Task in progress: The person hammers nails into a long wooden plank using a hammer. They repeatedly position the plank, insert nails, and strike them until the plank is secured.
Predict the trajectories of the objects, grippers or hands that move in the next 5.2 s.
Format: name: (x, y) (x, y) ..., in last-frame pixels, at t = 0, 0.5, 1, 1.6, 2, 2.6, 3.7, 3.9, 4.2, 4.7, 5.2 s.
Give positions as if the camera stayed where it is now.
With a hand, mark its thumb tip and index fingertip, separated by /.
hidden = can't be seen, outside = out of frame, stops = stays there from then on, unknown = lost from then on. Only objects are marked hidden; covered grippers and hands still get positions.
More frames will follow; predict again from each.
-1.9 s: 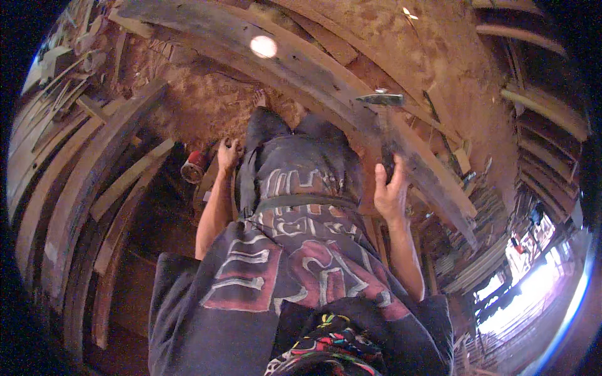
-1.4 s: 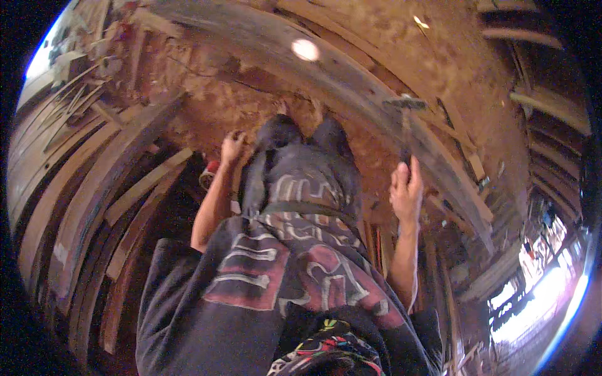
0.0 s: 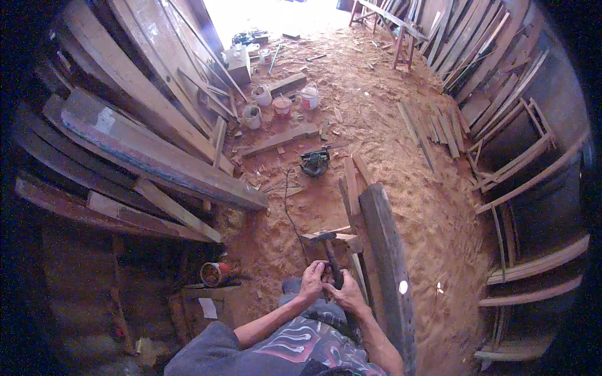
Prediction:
hammer with dark handle: (332, 258) (346, 264) (355, 296) hidden hidden (354, 302) (356, 310) stops
long dark metal pincers: (326, 273) (340, 285) (339, 292) (342, 285) (345, 285) (343, 291) stops
left hand: (322, 263)/(329, 263) (335, 268)/(337, 264) (319, 361)/(318, 355) (331, 348)/(352, 344) (321, 350)/(349, 346) (314, 355)/(350, 348) (316, 356)/(356, 358) (317, 358)/(355, 361) (313, 360)/(350, 363) (318, 358)/(345, 363) (311, 360)/(344, 364)
right hand: (324, 286)/(337, 276) (342, 286)/(348, 278) (353, 309)/(360, 305) (349, 309)/(356, 307) (349, 309)/(356, 308) (349, 311)/(355, 311) (350, 315)/(355, 318) (351, 317)/(356, 320) (350, 320)/(355, 324) (350, 324)/(353, 329) (350, 326)/(353, 329)

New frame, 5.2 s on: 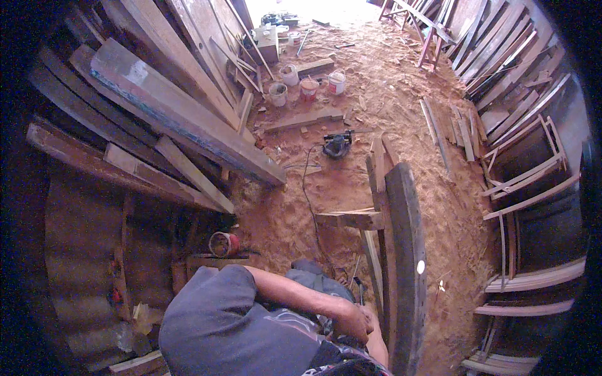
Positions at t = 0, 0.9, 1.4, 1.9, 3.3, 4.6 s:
hammer with dark handle: (361, 294) (363, 296) (367, 289) (385, 264) outside outside
long weathered gray plank: (409, 274) (409, 274) (409, 274) (409, 274) (409, 274) outside
left hand: (327, 337)/(359, 343) (327, 336)/(358, 343) (334, 337)/(364, 338) (375, 280)/(375, 279) outside outside
right hand: (356, 307)/(359, 311) (355, 309)/(361, 308) (354, 302)/(361, 298) (371, 285)/(380, 275) outside outside

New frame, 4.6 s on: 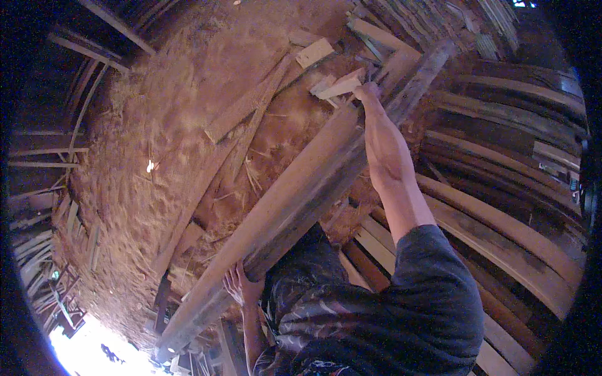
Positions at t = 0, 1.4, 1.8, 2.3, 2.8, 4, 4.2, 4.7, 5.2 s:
hammer with dark handle: (365, 83) (293, 193) (328, 149) (364, 157) (317, 198) (352, 135) (306, 166) (235, 234) (170, 281)
long weathered gray plank: (310, 212) (304, 158) (308, 143) (294, 143) (260, 171) stops
long dark metal pincers: hidden (289, 185) (332, 140) (369, 156) (330, 202) (287, 285) (314, 277) (355, 266) (324, 294)
left hand: (261, 271)/(239, 260) (252, 281)/(235, 267) (255, 252)/(236, 235) (259, 222)/(237, 203) (324, 225)/(319, 200) (295, 283)/(300, 276) (323, 273)/(326, 270) (363, 265)/(366, 263) (332, 294)/(336, 290)
right hand: (348, 86)/(361, 86) (327, 191)/(320, 185) (360, 167)/(353, 154) (378, 186)/(379, 171) (345, 214)/(341, 198) (370, 136)/(360, 123) (325, 162)/(313, 149) (245, 231)/(236, 217) (175, 285)/(170, 270)

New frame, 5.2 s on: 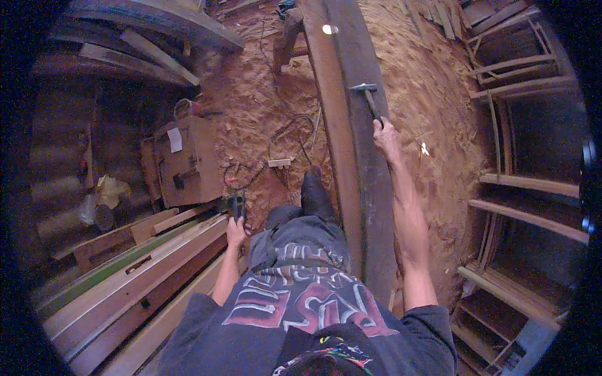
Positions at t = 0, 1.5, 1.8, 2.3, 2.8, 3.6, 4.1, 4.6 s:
hammer with dark handle: (373, 108) (391, 205) (380, 288) (350, 189) (348, 259) (362, 288) (344, 305) (334, 308)
long dark metal pincers: (238, 209) (227, 216) (234, 222) (222, 202) (238, 169) (381, 208) (386, 234) (384, 204)
left hand: (239, 219)/(238, 221) (234, 223)/(231, 225) (238, 229)/(234, 230) (219, 206)/(215, 206) (237, 176)/(235, 177) (372, 212)/(375, 197) (377, 230)/(389, 218) (369, 199)/(389, 188)
right hand: (373, 117)/(379, 116) (388, 219)/(393, 214) (378, 290)/(382, 287) (343, 190)/(341, 191) (348, 264)/(339, 257) (359, 288)/(352, 281) (341, 306)/(332, 295) (321, 309)/(318, 303)

